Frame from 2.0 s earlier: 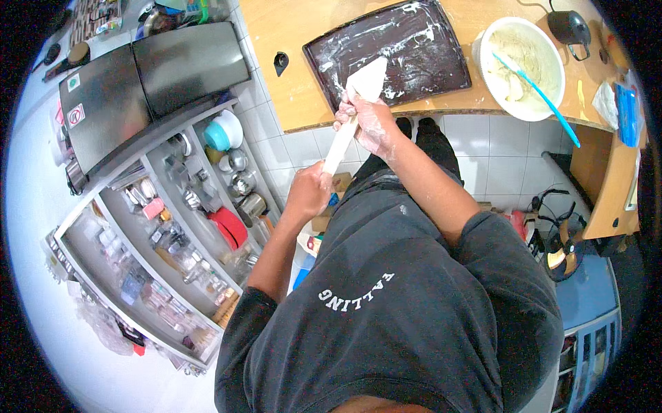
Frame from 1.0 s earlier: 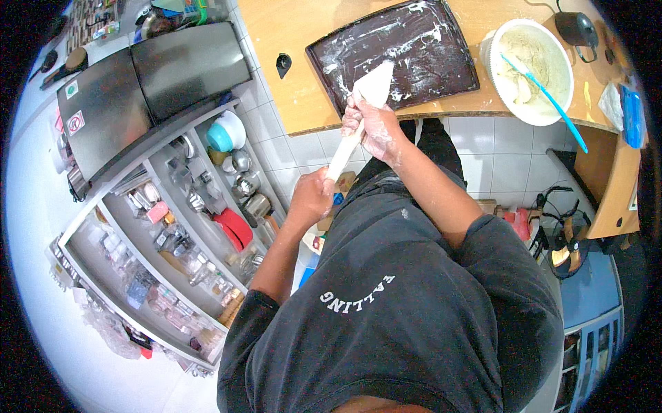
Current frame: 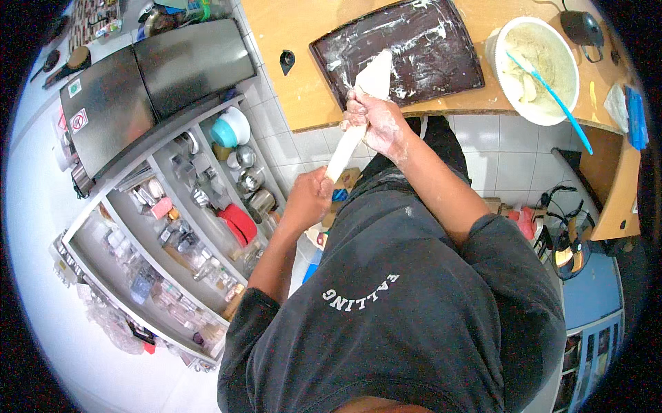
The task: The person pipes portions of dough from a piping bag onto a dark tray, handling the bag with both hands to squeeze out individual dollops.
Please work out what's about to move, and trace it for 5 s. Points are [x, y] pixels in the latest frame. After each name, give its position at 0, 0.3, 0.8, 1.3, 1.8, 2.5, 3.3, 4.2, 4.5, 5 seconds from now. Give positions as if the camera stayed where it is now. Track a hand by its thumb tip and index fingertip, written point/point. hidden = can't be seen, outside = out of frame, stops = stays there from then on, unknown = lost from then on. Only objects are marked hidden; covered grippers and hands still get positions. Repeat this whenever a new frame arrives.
dough-filled piping bag: [372, 84] [375, 80] [375, 80] [374, 91] [455, 68] [458, 55] [459, 35] [464, 17] stops
left hand: [326, 180]/[331, 177] [329, 183]/[333, 180] [329, 182]/[336, 174] [340, 179]/[344, 177] [461, 172]/[461, 163] [475, 197]/[475, 185] [491, 174]/[494, 154] [504, 117]/[506, 107] [504, 125]/[505, 112] [506, 128]/[503, 114]
right hand: [358, 88]/[353, 98] [360, 86]/[356, 97] [359, 86]/[354, 98] [354, 97]/[359, 107] [455, 86]/[469, 83] [446, 76]/[471, 55] [446, 37]/[470, 36] [468, 28]/[477, 17] stops

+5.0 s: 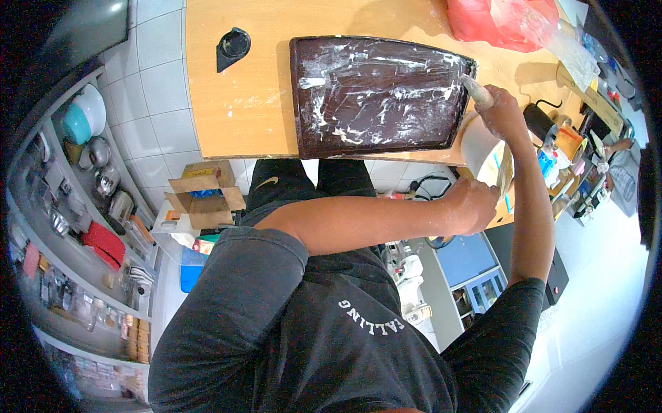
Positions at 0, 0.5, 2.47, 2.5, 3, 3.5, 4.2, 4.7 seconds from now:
dough-filled piping bag: [483, 97] [483, 95] [444, 169] [444, 170] [466, 141] [467, 126] [474, 128] [478, 114]
left hand: [483, 215]/[480, 200] [474, 218]/[476, 202] [425, 253]/[420, 245] [424, 254]/[419, 246] [432, 240]/[423, 231] [440, 239]/[431, 230] [477, 246]/[466, 238] [500, 228]/[486, 222]
right hand: [480, 106]/[483, 92] [480, 103]/[483, 96] [462, 177]/[431, 145] [454, 178]/[421, 148] [444, 145]/[449, 148] [447, 136]/[457, 143] [458, 135]/[472, 149] [472, 129]/[476, 132]

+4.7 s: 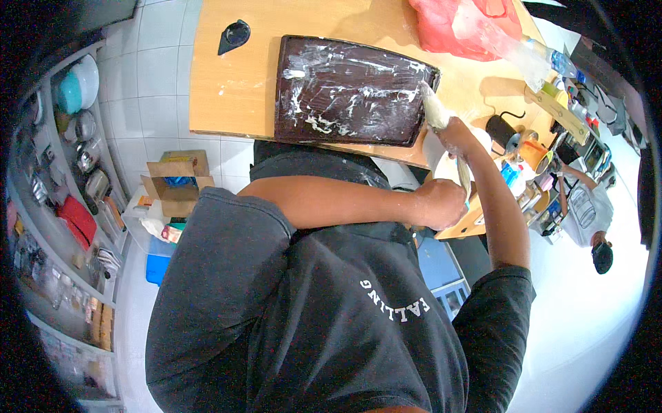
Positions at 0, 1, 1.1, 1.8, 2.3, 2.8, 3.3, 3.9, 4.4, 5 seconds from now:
dough-filled piping bag: [438, 115] [451, 107] [449, 106] [444, 109] [447, 117] [452, 106] [451, 100] [455, 96] [452, 91] [439, 99]
left hand: [456, 215]/[442, 210] [473, 203]/[465, 200] [477, 200]/[466, 196] [472, 200]/[461, 197] [473, 209]/[460, 205] [472, 210]/[458, 206] [472, 201]/[459, 199] [475, 196]/[462, 195] [475, 193]/[466, 189] [472, 194]/[459, 192]
right hand: [433, 128]/[437, 133] [446, 120]/[453, 127] [446, 121]/[455, 128] [448, 129]/[451, 136] [444, 127]/[450, 109] [444, 114]/[456, 103] [448, 107]/[460, 95] [452, 104]/[463, 88] [450, 98]/[456, 87] [439, 106]/[445, 94]

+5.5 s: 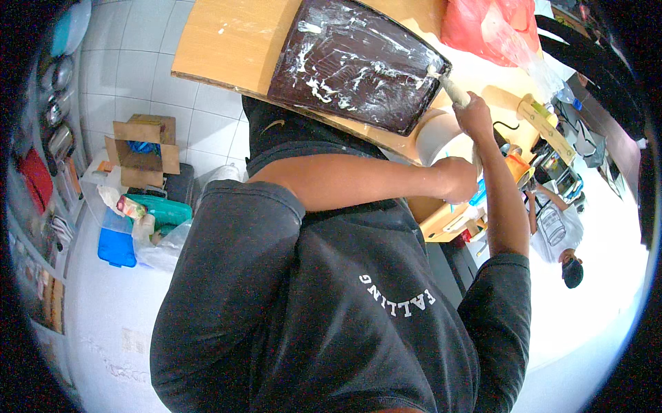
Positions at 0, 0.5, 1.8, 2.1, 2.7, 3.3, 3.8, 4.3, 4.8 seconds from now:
dough-filled piping bag: [459, 96] [459, 89] [470, 107] [471, 110] [480, 119] [484, 131] [449, 101] [447, 83] [446, 82]
left hand: [469, 190]/[457, 187] [468, 191]/[462, 185] [469, 209]/[452, 202] [465, 211]/[450, 206] [461, 221]/[446, 212] [450, 227]/[437, 218] [435, 205]/[426, 199] [448, 182]/[436, 181] [456, 180]/[440, 177]
right hand: [456, 104]/[467, 94] [455, 97]/[463, 87] [461, 115]/[478, 103] [461, 118]/[477, 107] [469, 126]/[482, 117] [473, 135]/[487, 125] [437, 99]/[448, 102] [442, 86]/[451, 87] [438, 81]/[450, 86]

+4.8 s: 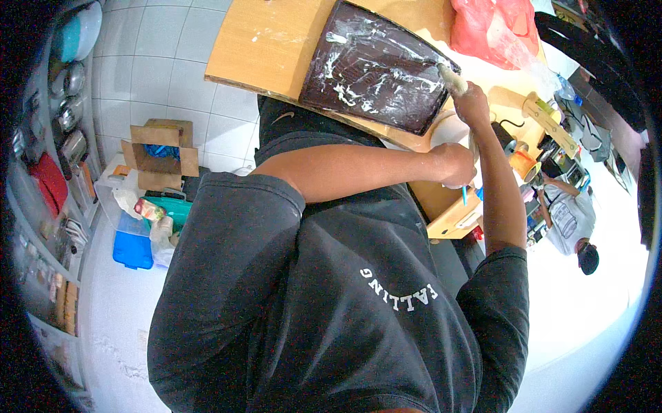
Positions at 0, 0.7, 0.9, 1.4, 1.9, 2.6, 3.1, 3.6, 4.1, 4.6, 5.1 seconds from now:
left hand: [469, 173]/[454, 172] [466, 178]/[459, 175] [466, 179]/[460, 175] [463, 190]/[453, 184] [448, 198]/[443, 192] [458, 185]/[440, 182] [456, 181]/[443, 180] [460, 176]/[449, 175] [460, 173]/[448, 172] [455, 186]/[443, 182] [461, 179]/[451, 175]
right hand: [449, 84]/[460, 88] [454, 90]/[463, 90] [448, 89]/[461, 93] [447, 93]/[456, 101] [440, 90]/[446, 92] [449, 96]/[455, 89] [446, 93]/[459, 86] [450, 86]/[463, 84] [449, 81]/[460, 83] [445, 91]/[456, 93] [453, 82]/[465, 88]

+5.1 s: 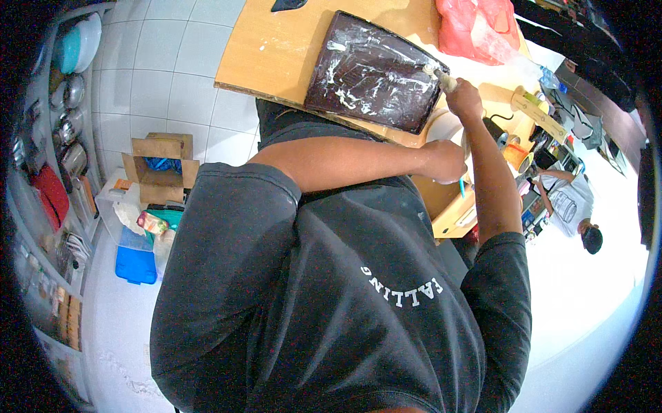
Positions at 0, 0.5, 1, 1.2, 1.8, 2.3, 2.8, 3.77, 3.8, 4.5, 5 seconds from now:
dough-filled piping bag: [448, 84] [448, 84] [454, 88] [458, 91] [464, 98] [472, 108] [501, 120] [431, 82] [430, 81] [440, 81] [433, 74]
left hand: [458, 169]/[448, 167] [458, 170]/[446, 168] [454, 182]/[443, 180] [455, 186]/[442, 181] [451, 190]/[435, 185] [445, 198]/[433, 189] [433, 194]/[424, 187] [431, 153]/[418, 159] [431, 152]/[418, 158] [446, 153]/[431, 154] [439, 144]/[421, 147]
right hand: [443, 81]/[454, 87] [442, 84]/[455, 87] [445, 91]/[460, 90] [447, 94]/[463, 91] [451, 95]/[471, 95] [459, 101]/[479, 103] [493, 110]/[492, 111] [417, 81]/[424, 88] [418, 80]/[425, 88] [425, 84]/[441, 90] [419, 75]/[434, 84]

